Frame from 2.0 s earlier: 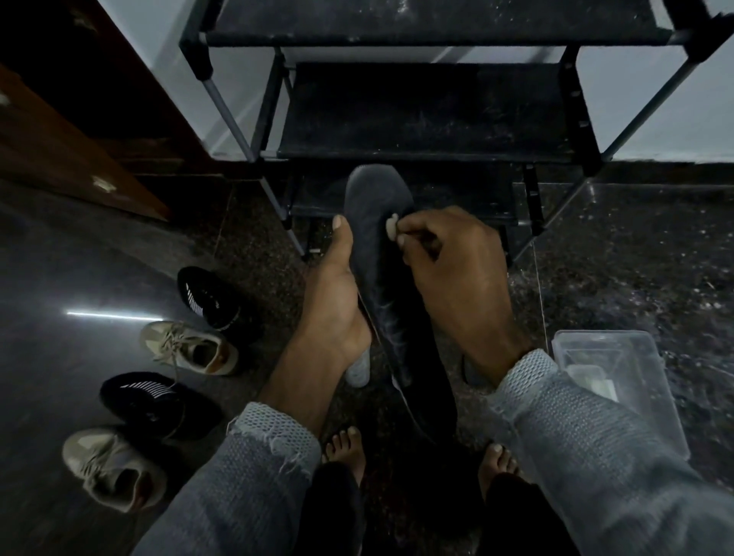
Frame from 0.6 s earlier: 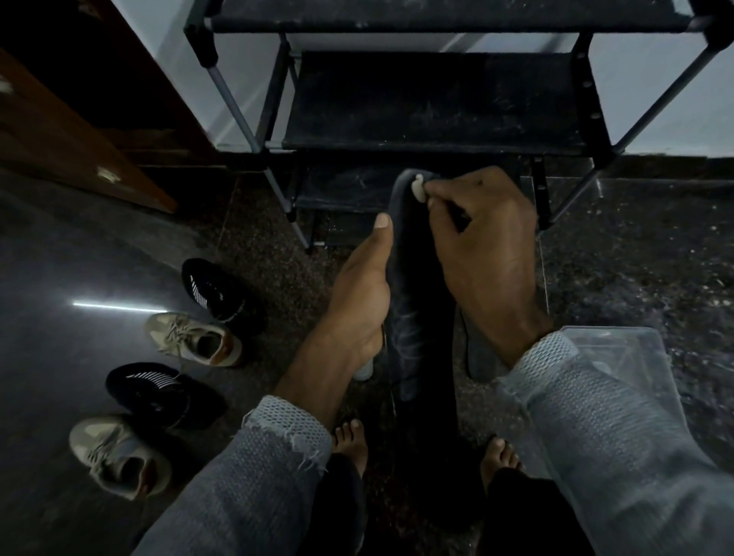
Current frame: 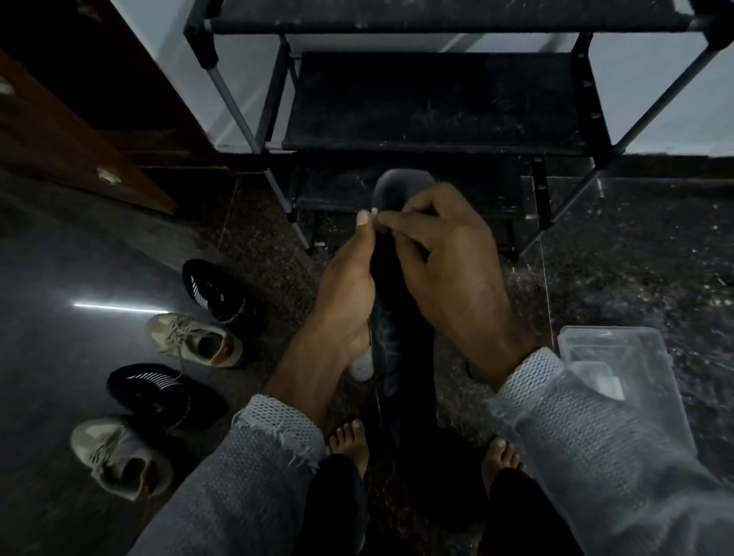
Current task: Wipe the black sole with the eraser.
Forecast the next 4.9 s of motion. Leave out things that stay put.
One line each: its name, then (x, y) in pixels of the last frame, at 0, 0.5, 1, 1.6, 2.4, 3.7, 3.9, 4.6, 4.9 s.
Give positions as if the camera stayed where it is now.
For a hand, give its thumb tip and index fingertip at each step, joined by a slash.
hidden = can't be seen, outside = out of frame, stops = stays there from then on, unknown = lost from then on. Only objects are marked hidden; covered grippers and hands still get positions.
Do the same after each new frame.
black insole: (401, 312) (397, 306) (412, 300) (380, 273) (389, 248) (385, 247) (375, 236) (376, 248) (372, 246)
small white eraser: (376, 217) (371, 232) (400, 209) (386, 230) (385, 218) (380, 228) (347, 251) (364, 253) (380, 247)
left hand: (367, 215)/(408, 225) (358, 212)/(402, 226) (367, 213)/(406, 223) (319, 202)/(371, 210) (341, 210)/(394, 218) (338, 211)/(395, 213) (330, 208)/(387, 213) stops
right hand: (396, 222)/(384, 212) (389, 237)/(383, 235) (415, 205)/(413, 205) (398, 239)/(393, 229) (397, 230)/(393, 213) (391, 229)/(380, 225) (362, 247)/(343, 247) (376, 242)/(361, 244) (383, 238)/(375, 240)

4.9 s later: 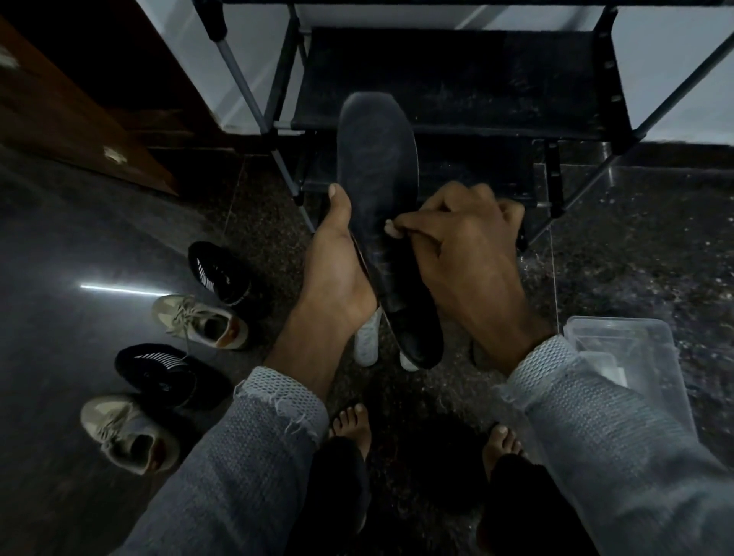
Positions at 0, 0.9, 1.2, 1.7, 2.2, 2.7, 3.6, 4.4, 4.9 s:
black insole: (383, 227) (385, 223) (385, 225) (382, 228) (380, 227) (395, 213) (404, 211) (411, 235) (426, 237)
small white eraser: (392, 228) (391, 228) (386, 228) (379, 248) (399, 218) (397, 210) (383, 228) (392, 203) (412, 188)
left hand: (338, 187)/(402, 191) (339, 186)/(404, 191) (340, 187)/(402, 191) (336, 186)/(400, 196) (332, 179)/(393, 186) (355, 183)/(408, 196) (368, 195)/(421, 204) (380, 202)/(431, 209) (391, 203)/(437, 213)
right hand: (396, 218)/(387, 221) (395, 221)/(388, 221) (391, 219)/(385, 221) (394, 238)/(378, 238) (412, 226)/(403, 217) (413, 219)/(406, 204) (395, 221)/(386, 221) (406, 201)/(399, 200) (433, 184)/(422, 178)

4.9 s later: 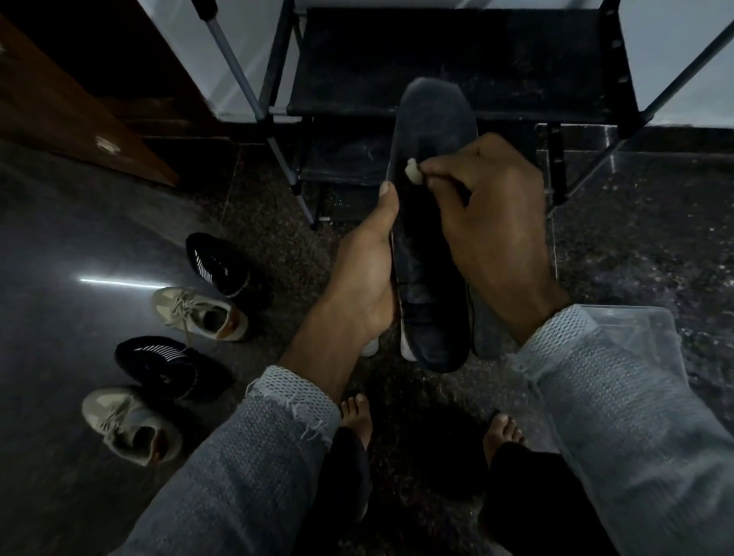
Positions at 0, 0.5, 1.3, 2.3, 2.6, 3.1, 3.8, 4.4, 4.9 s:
black insole: (427, 224) (414, 214) (406, 213) (407, 199) (416, 212) (404, 196) (386, 204) (401, 200) (399, 200)
small white eraser: (413, 172) (403, 196) (401, 206) (383, 207) (400, 189) (377, 217) (368, 255) (382, 223) (422, 196)
left hand: (391, 188)/(439, 199) (376, 184)/(431, 193) (366, 179)/(427, 188) (368, 183)/(425, 189) (377, 185)/(433, 191) (362, 181)/(416, 186) (349, 177)/(412, 186) (364, 182)/(417, 184) (364, 172)/(424, 178)
right hand: (434, 168)/(423, 162) (424, 191)/(412, 188) (417, 206)/(410, 203) (399, 202)/(389, 202) (411, 187)/(405, 185) (391, 218)/(380, 211) (381, 253)/(370, 254) (395, 229)/(386, 224) (424, 204)/(419, 205)

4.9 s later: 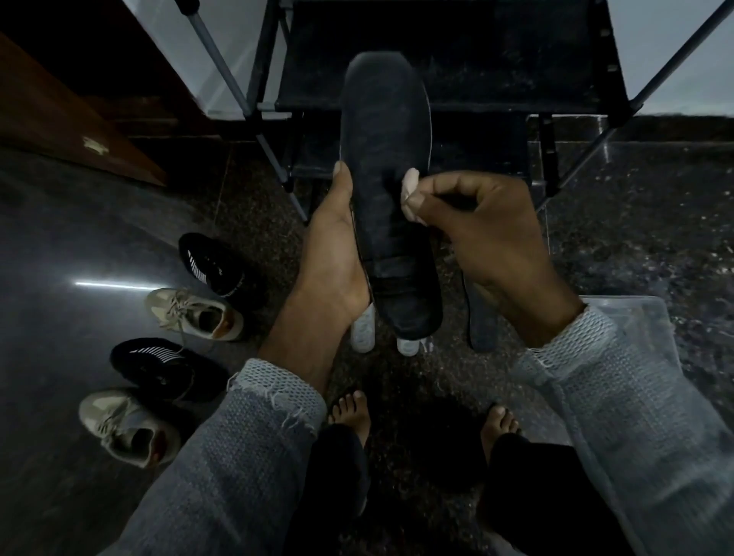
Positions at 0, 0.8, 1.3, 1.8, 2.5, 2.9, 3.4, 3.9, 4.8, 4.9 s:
black insole: (388, 195) (394, 178) (387, 177) (376, 180) (368, 180) (373, 176) (368, 164) (373, 173) (404, 161) (409, 172)
small white eraser: (411, 190) (375, 213) (372, 215) (358, 230) (354, 248) (359, 242) (359, 229) (351, 229) (377, 176) (401, 164)
left hand: (351, 167)/(412, 172) (357, 173)/(417, 179) (352, 170)/(415, 175) (344, 171)/(405, 179) (334, 169)/(397, 173) (340, 171)/(409, 174) (330, 165)/(401, 165) (337, 170)/(397, 178) (367, 182)/(423, 182) (368, 181)/(426, 179)
right hand: (412, 198)/(408, 199) (394, 214)/(389, 214) (390, 214)/(381, 216) (374, 228)/(360, 231) (368, 247)/(354, 248) (373, 238)/(362, 244) (379, 231)/(365, 230) (367, 225)/(355, 228) (395, 179)/(385, 181) (415, 171)/(409, 172)

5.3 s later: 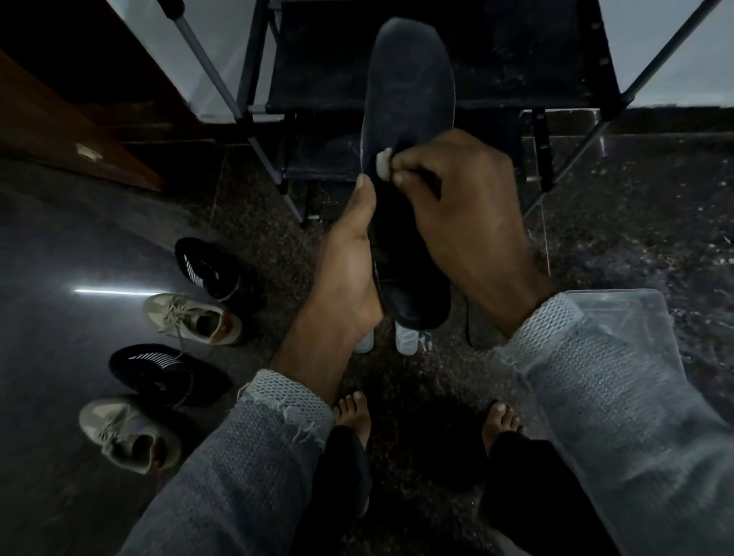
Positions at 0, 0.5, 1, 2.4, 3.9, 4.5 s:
black insole: (405, 178) (415, 181) (413, 184) (314, 161) (317, 178) (363, 173)
small white eraser: (384, 164) (413, 144) (416, 148) (327, 235) (373, 229) (420, 192)
left hand: (370, 183)/(418, 178) (380, 184)/(423, 183) (377, 185)/(419, 189) (299, 165)/(367, 146) (292, 172)/(344, 153) (340, 177)/(394, 173)
right hand: (402, 168)/(395, 170) (426, 149)/(420, 155) (430, 156)/(422, 156) (340, 236)/(334, 241) (387, 226)/(378, 224) (430, 198)/(425, 192)

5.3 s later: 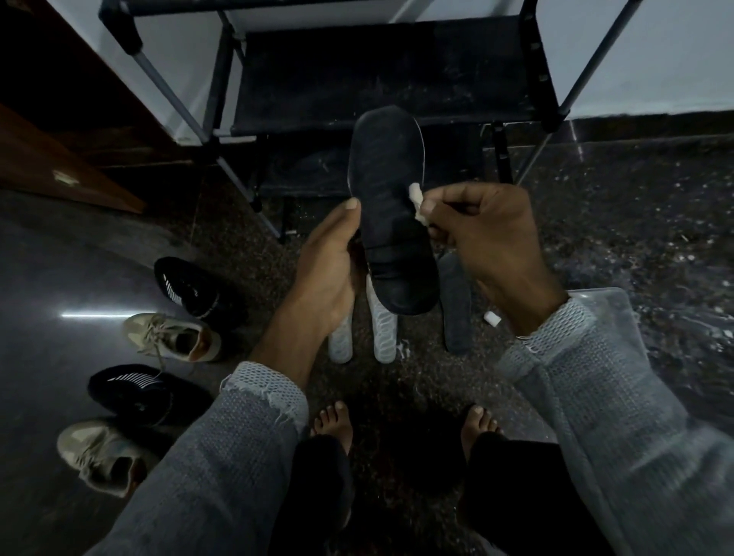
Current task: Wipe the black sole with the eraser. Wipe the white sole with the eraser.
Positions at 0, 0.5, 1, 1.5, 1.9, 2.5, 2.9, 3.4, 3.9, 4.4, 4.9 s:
black insole: (392, 211) (409, 232) (427, 264) (421, 292) (419, 295) (418, 299) (418, 299) (416, 294) (416, 294) (416, 294) hidden
small white eraser: (416, 199) (426, 230) (439, 266) (431, 296) (427, 299) (426, 304) (426, 304) (432, 300) (388, 309) (387, 313) (375, 244)
white ribbed insole: (383, 318) (383, 318) (383, 318) (383, 318) (383, 318) (383, 318) (383, 318) (383, 318) (383, 318) (381, 308) (366, 243)
left hand: (360, 205)/(384, 203) (372, 232)/(382, 231) (402, 262)/(405, 264) (405, 299)/(408, 300) (405, 300)/(407, 303) (404, 306)/(406, 307) (402, 308)/(405, 307) (396, 297)/(399, 305) (366, 309)/(364, 313) (373, 319)/(373, 324) (352, 260)/(353, 266)
right hand: (424, 204)/(418, 203) (433, 229)/(430, 232) (441, 265)/(442, 272) (438, 299)/(432, 302) (436, 303)/(429, 306) (433, 303)/(428, 308) (430, 303)/(428, 308) (440, 303)/(436, 303) (392, 306)/(391, 310) (387, 314)/(387, 316) (376, 251)/(376, 247)

